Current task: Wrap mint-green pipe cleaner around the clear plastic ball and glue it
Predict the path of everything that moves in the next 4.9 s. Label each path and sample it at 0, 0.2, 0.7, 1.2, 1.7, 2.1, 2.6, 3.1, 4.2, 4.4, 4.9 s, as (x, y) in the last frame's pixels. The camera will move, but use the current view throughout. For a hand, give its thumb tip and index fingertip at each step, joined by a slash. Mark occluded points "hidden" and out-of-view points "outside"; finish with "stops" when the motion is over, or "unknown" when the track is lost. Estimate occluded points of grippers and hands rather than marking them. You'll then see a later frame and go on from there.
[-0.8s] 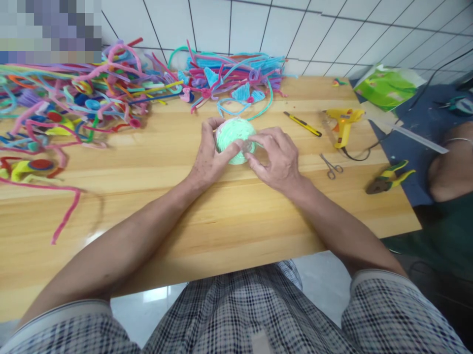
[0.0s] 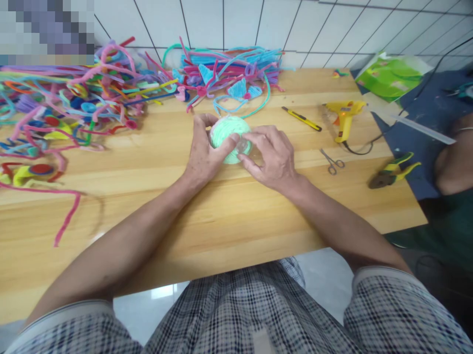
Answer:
left hand: (235, 139)/(218, 120) (237, 141)/(225, 119) (239, 145)/(228, 122) (240, 149)/(229, 120) (239, 155)/(227, 118) (238, 156)/(226, 119) (240, 155)/(228, 119) (247, 156)/(232, 120) (240, 158)/(224, 122) (240, 159)/(223, 122) (235, 147)/(224, 122)
right hand: (238, 157)/(238, 138) (239, 156)/(238, 139) (239, 155)/(241, 141) (239, 155)/(241, 141) (241, 153)/(243, 139) (242, 153)/(243, 137) (243, 154)/(243, 137) (247, 154)/(249, 137) (244, 156)/(242, 139) (244, 156)/(243, 139) (241, 157)/(238, 141)

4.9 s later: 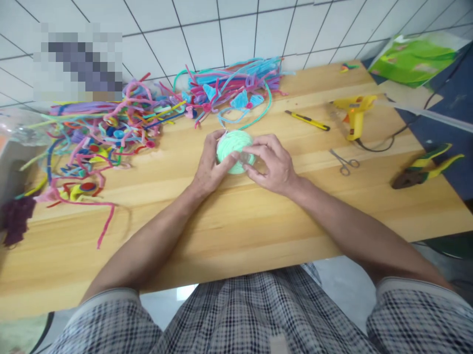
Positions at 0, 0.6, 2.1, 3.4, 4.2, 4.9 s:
right hand: (244, 165)/(239, 151) (242, 167)/(237, 153) (247, 162)/(241, 156) (252, 153)/(247, 153) (249, 155)/(247, 155) (253, 154)/(245, 154)

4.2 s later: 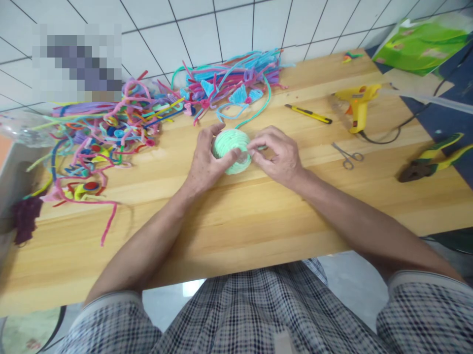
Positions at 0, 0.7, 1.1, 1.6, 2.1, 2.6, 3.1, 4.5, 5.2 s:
left hand: (239, 153)/(224, 128) (236, 152)/(220, 131) (236, 150)/(220, 132) (239, 150)/(221, 131) (235, 144)/(217, 132) (232, 145)/(220, 129) (238, 149)/(222, 130) (236, 148)/(216, 131) (241, 150)/(219, 129)

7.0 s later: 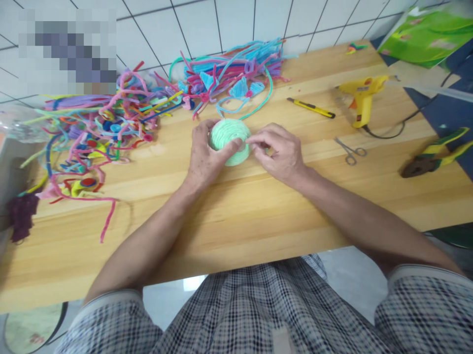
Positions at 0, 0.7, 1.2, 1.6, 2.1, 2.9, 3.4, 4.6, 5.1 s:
right hand: (254, 143)/(245, 146) (256, 143)/(246, 144) (255, 144)/(247, 146) (253, 146)/(244, 144) (252, 148)/(248, 147) (247, 150)/(246, 149) (254, 146)/(244, 147) (255, 147)/(248, 149) (245, 147)/(244, 146)

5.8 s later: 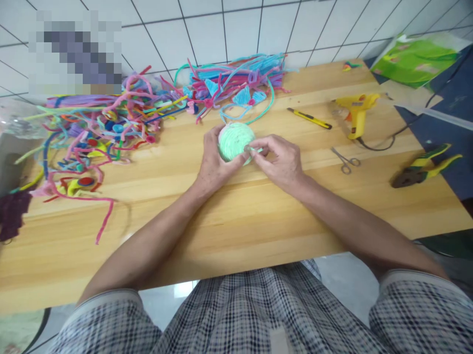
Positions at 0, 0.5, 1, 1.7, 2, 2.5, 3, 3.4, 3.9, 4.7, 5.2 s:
left hand: (248, 158)/(225, 127) (250, 158)/(225, 124) (251, 159)/(227, 126) (247, 153)/(227, 129) (242, 148)/(223, 130) (241, 147)/(218, 129) unknown

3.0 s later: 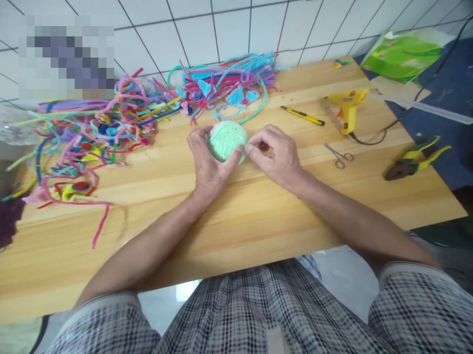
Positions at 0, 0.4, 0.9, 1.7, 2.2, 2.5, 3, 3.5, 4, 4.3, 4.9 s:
ball wrapped in mint-green pipe cleaner: (228, 143) (227, 140) (227, 142) (230, 144) (229, 145) (228, 145) (230, 145) (234, 144) stops
right hand: (246, 146)/(249, 151) (247, 148)/(247, 152) (241, 152)/(243, 149) (239, 149)/(248, 143) (239, 149)/(246, 145) (236, 153)/(245, 145) (232, 151)/(246, 150) (236, 151)/(248, 126) (235, 153)/(244, 126) stops

